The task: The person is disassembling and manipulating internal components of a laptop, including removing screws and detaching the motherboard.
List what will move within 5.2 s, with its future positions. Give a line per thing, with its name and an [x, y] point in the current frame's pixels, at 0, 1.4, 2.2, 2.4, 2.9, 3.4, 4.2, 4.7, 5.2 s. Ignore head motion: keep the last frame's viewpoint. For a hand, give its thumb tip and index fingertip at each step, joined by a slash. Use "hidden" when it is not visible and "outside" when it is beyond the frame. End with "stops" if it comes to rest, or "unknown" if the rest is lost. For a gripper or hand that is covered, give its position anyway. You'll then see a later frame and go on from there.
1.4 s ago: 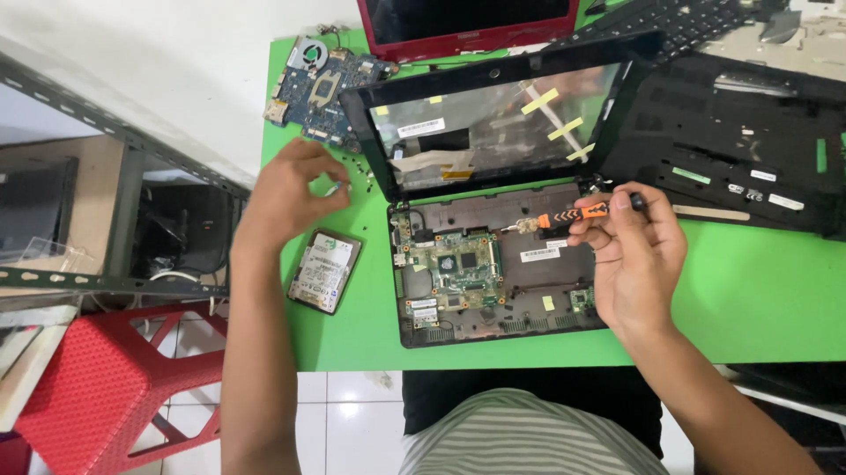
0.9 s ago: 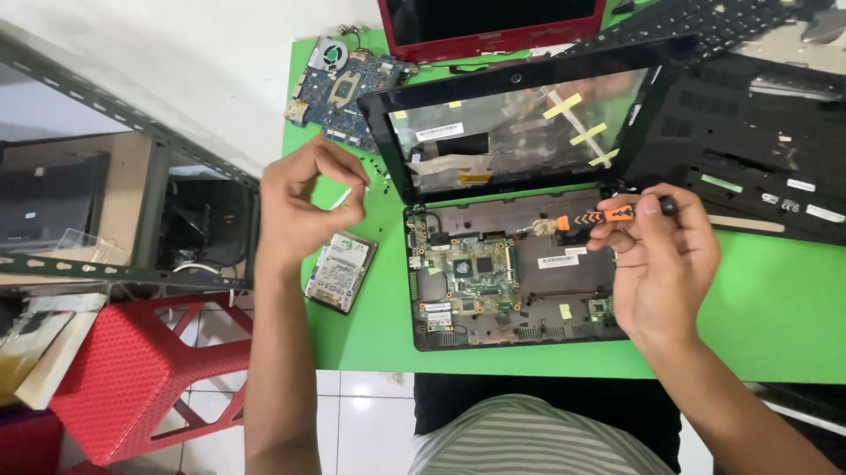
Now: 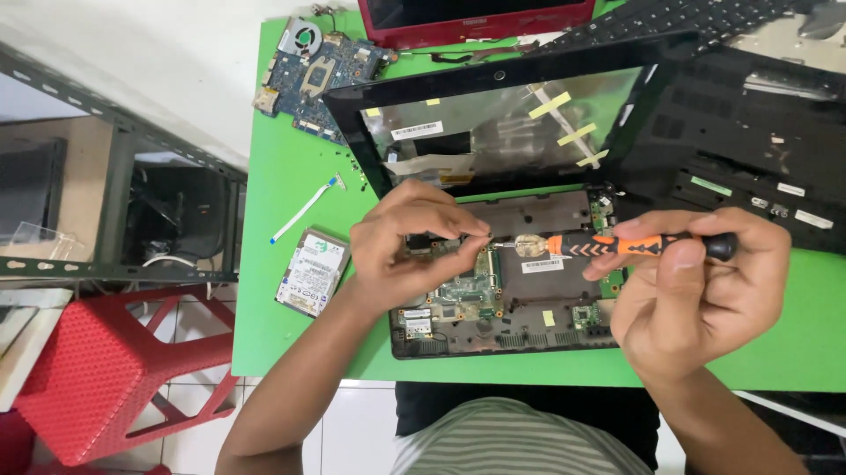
orange and black screwdriver: [611, 245] [593, 233] [591, 212] [586, 216] [584, 216] [560, 300] [538, 306] stops
left hand: [486, 239]/[456, 234] [480, 236]/[471, 239] [485, 239]/[476, 225] [487, 240]/[479, 230] [497, 241]/[480, 212] [485, 295]/[477, 281] [486, 301]/[473, 272] stops
right hand: [686, 242]/[695, 236] [652, 227]/[670, 222] [658, 194]/[654, 192] [651, 195]/[648, 194] [649, 197]/[643, 193] [589, 290]/[596, 271] [549, 305]/[561, 278] stops

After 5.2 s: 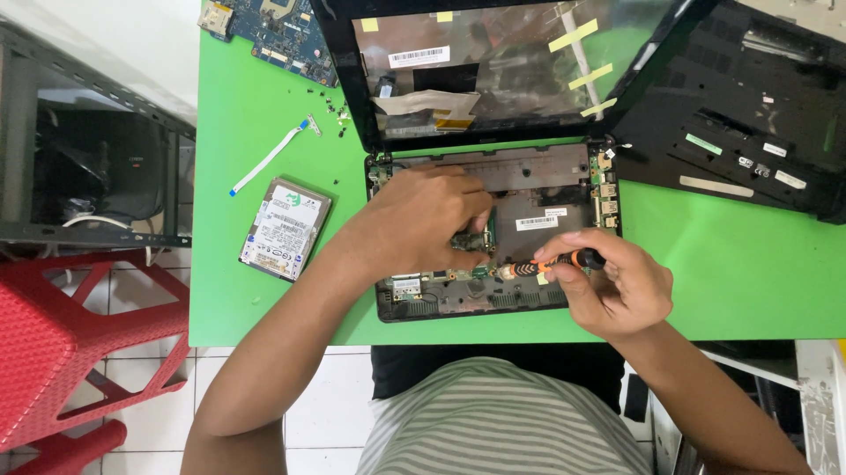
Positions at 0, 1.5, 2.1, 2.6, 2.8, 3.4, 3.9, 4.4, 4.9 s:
orange and black screwdriver: [545, 265] [532, 253] [527, 260] [525, 258] [525, 256] [526, 261] [526, 260] [526, 264] [526, 274]
left hand: [485, 258]/[470, 227] [502, 281]/[523, 265] [502, 285]/[517, 265] [507, 291]/[512, 264] [507, 293]/[510, 262] [498, 285]/[520, 269] [495, 283]/[526, 270] [497, 280]/[519, 274] [495, 281]/[523, 276]
right hand: [557, 263]/[570, 239] [519, 250]/[524, 226] [513, 267]/[515, 232] [508, 266]/[514, 233] [506, 262]/[510, 230] [512, 263]/[514, 234] [513, 262]/[514, 233] [514, 265]/[516, 239] [513, 271]/[518, 252]

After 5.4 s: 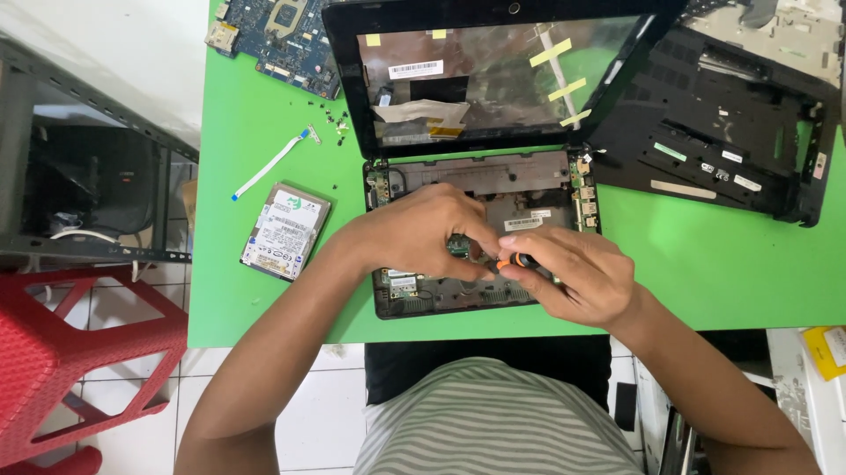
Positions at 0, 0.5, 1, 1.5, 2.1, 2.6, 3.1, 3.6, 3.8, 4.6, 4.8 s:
orange and black screwdriver: [516, 261] [516, 260] [521, 250] [521, 252] [524, 258] [519, 248] [511, 264] [518, 264] [515, 263] [524, 271] [548, 247]
left hand: [488, 275]/[516, 265] [496, 284]/[492, 256] [514, 290]/[505, 261] [516, 285]/[500, 261] [513, 285]/[503, 263] [506, 282]/[512, 270] [503, 287]/[487, 261] [489, 283]/[497, 261] [477, 277]/[484, 269] stops
right hand: [504, 260]/[508, 239] [506, 259]/[505, 239] [511, 248]/[517, 225] [510, 247]/[517, 222] [509, 257]/[509, 228] [505, 257]/[512, 217] [506, 267]/[495, 240] [507, 263]/[510, 238] [500, 262]/[509, 237] [511, 262]/[516, 232] [562, 226]/[578, 193]

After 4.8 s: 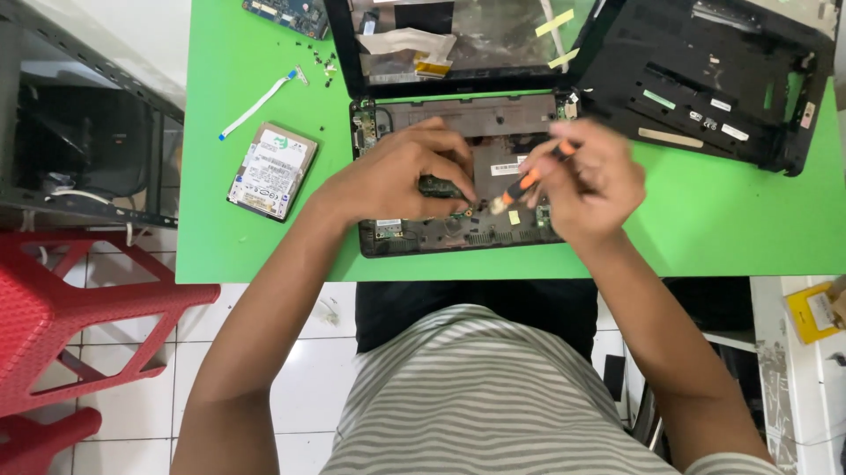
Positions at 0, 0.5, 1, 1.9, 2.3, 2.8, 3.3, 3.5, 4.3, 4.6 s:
orange and black screwdriver: [531, 178] [553, 144] [562, 139] [564, 147] [553, 158] [549, 158] [547, 158] [530, 168] [534, 165] [535, 162]
left hand: [466, 211]/[473, 200] [489, 196]/[489, 174] [488, 180]/[487, 170] [483, 176]/[474, 171] [481, 177]/[474, 172] [479, 174]/[467, 173] [477, 172]/[465, 172] [476, 171]/[466, 173] [477, 170]/[464, 169] [481, 183]/[468, 179]
right hand: [545, 155]/[561, 122] [591, 117]/[611, 112] [610, 110]/[631, 104] [602, 131]/[618, 125] [583, 141]/[612, 132] [582, 138]/[607, 132] [583, 143]/[608, 134] [551, 162]/[581, 157] [534, 167]/[568, 131] [524, 177]/[582, 110]

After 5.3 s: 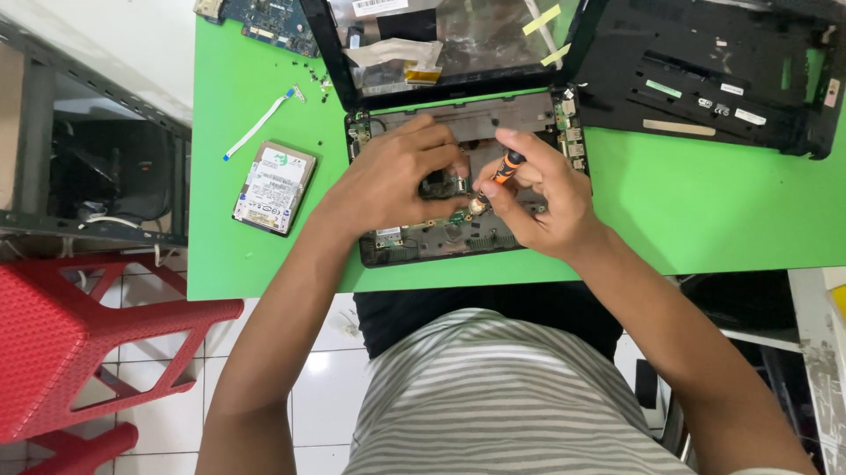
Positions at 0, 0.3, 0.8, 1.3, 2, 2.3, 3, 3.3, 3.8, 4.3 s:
orange and black screwdriver: [497, 182] [496, 182] [493, 187] [489, 196] [486, 199] [485, 196] [491, 187] [496, 179] [543, 148] [543, 150]
left hand: [465, 204]/[453, 178] [467, 213]/[454, 181] [465, 213]/[456, 184] [466, 211]/[455, 185] [471, 207]/[457, 184] [471, 184]/[481, 189] [457, 198]/[479, 184] [460, 198]/[472, 190] [469, 206]/[471, 192] [464, 197]/[468, 192]
right hand: [486, 185]/[501, 129] [486, 187]/[499, 135] [482, 192]/[492, 146] [476, 201]/[483, 166] [488, 203]/[476, 169] [484, 199]/[483, 170] [489, 189]/[492, 159] [498, 184]/[507, 141] [559, 147]/[609, 95] [560, 150]/[613, 98]

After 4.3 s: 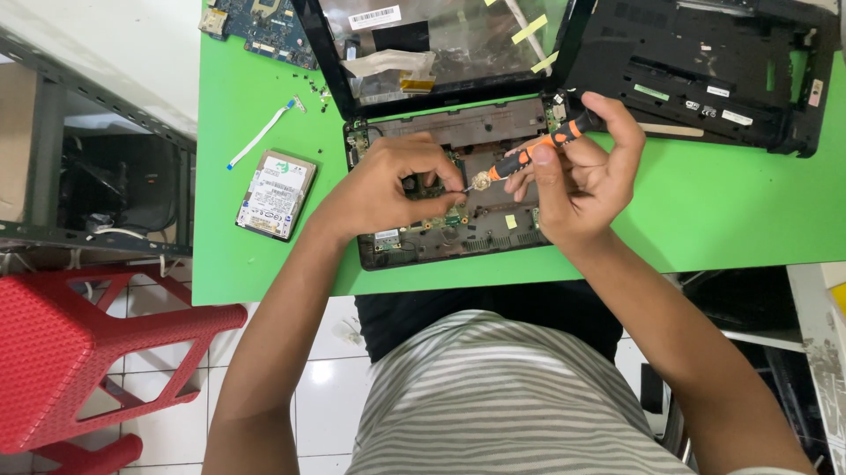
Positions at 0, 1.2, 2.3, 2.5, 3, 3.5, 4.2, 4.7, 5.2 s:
orange and black screwdriver: [533, 150] [530, 143] [535, 143] [533, 142] [515, 163] [520, 152] [487, 189] [486, 189] [483, 196]
left hand: [459, 198]/[462, 193] [466, 194]/[466, 181] [465, 190]/[463, 186] [463, 190]/[468, 182] [464, 202]/[460, 196] [468, 215]/[464, 211] [453, 180]/[448, 185] [460, 187]/[448, 187] [462, 205]/[467, 202]
right hand: [549, 151]/[598, 99] [533, 142]/[575, 98] [552, 141]/[595, 91] [553, 137]/[595, 87] [516, 168]/[553, 122] [518, 151]/[543, 101] [483, 193]/[496, 162] [484, 194]/[488, 159] [485, 202]/[485, 178]

